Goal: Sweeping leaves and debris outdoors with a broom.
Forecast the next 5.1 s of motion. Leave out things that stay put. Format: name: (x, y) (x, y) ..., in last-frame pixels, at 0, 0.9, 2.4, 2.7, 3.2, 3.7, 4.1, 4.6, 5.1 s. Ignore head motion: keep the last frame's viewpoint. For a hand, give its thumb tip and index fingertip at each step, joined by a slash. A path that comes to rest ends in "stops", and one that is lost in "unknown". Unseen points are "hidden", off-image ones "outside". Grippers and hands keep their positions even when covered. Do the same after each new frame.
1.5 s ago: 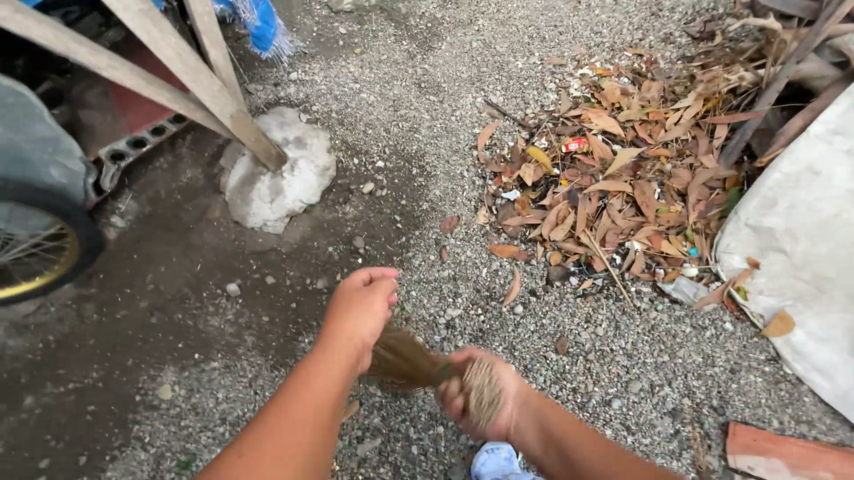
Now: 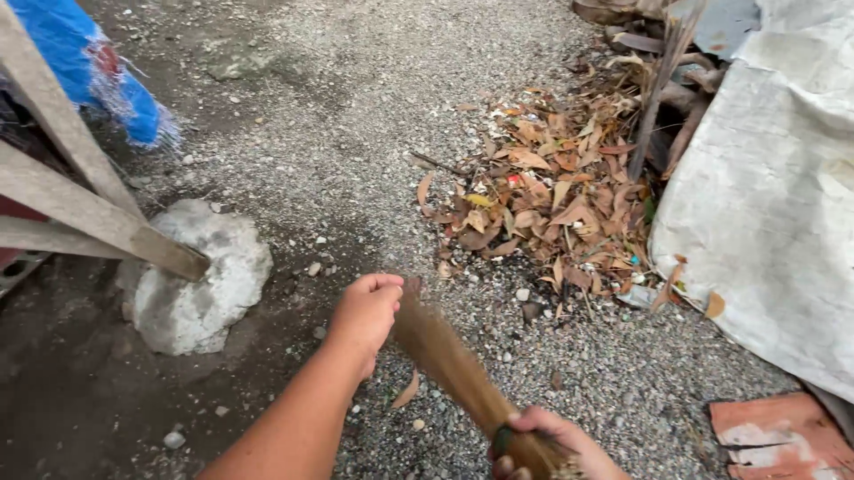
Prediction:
stick broom: (480, 397) (386, 369) (452, 136) (357, 125) (447, 106) (449, 62) outside outside outside
pile of dry leaves and debris: (550, 193) (550, 193) (490, 89) (457, 71) (435, 55) (469, 31) (479, 10) (484, 7) (498, 33)
left hand: (398, 291)/(404, 285) (333, 260)/(341, 255) (343, 135)/(353, 137) (321, 95)/(331, 97) (318, 81)/(327, 84) (370, 28)/(379, 35) outside outside outside
right hand: (515, 421)/(497, 451) (417, 357)/(407, 374) (464, 139)/(449, 155) (370, 121)/(363, 133) (464, 101)/(449, 119) (463, 51)/(458, 66) outside outside outside

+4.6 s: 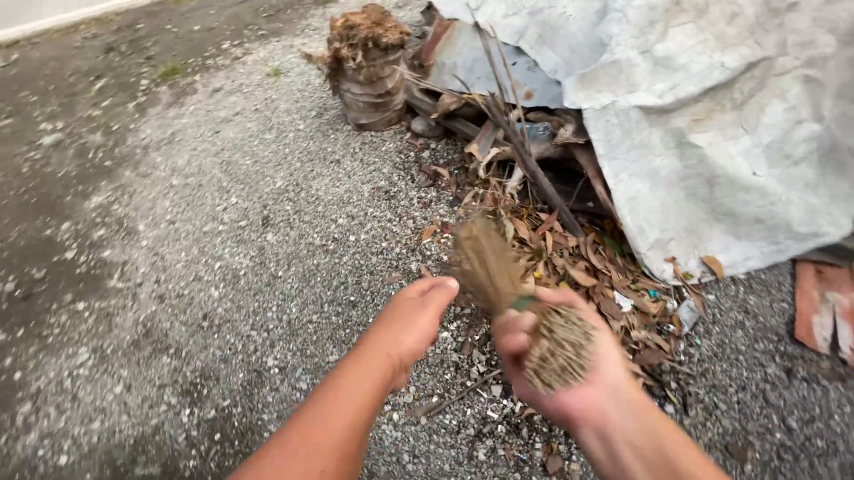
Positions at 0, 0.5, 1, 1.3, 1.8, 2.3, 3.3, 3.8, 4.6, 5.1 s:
stick broom: (514, 296) (448, 288) (464, 272) (422, 271) (423, 303) (439, 226) (520, 221) (480, 238) (384, 309) (228, 281)
pile of dry leaves and debris: (580, 287) (527, 261) (526, 248) (580, 286) stops
left hand: (452, 285)/(456, 283) (437, 258)/(452, 268) (422, 250)/(427, 256) (411, 247)/(421, 257) (410, 242)/(418, 254) (409, 232)/(417, 243) (468, 206)/(467, 216) (402, 222)/(405, 231) (213, 263)/(237, 268) (123, 271)/(152, 275)
right hand: (539, 292)/(514, 295) (461, 284)/(450, 292) (477, 270)/(468, 281) (443, 264)/(429, 270) (452, 298)/(443, 309) (452, 226)/(445, 244) (538, 220)/(522, 222) (492, 238)/(482, 256) (400, 300)/(392, 305) (227, 283)/(235, 298)

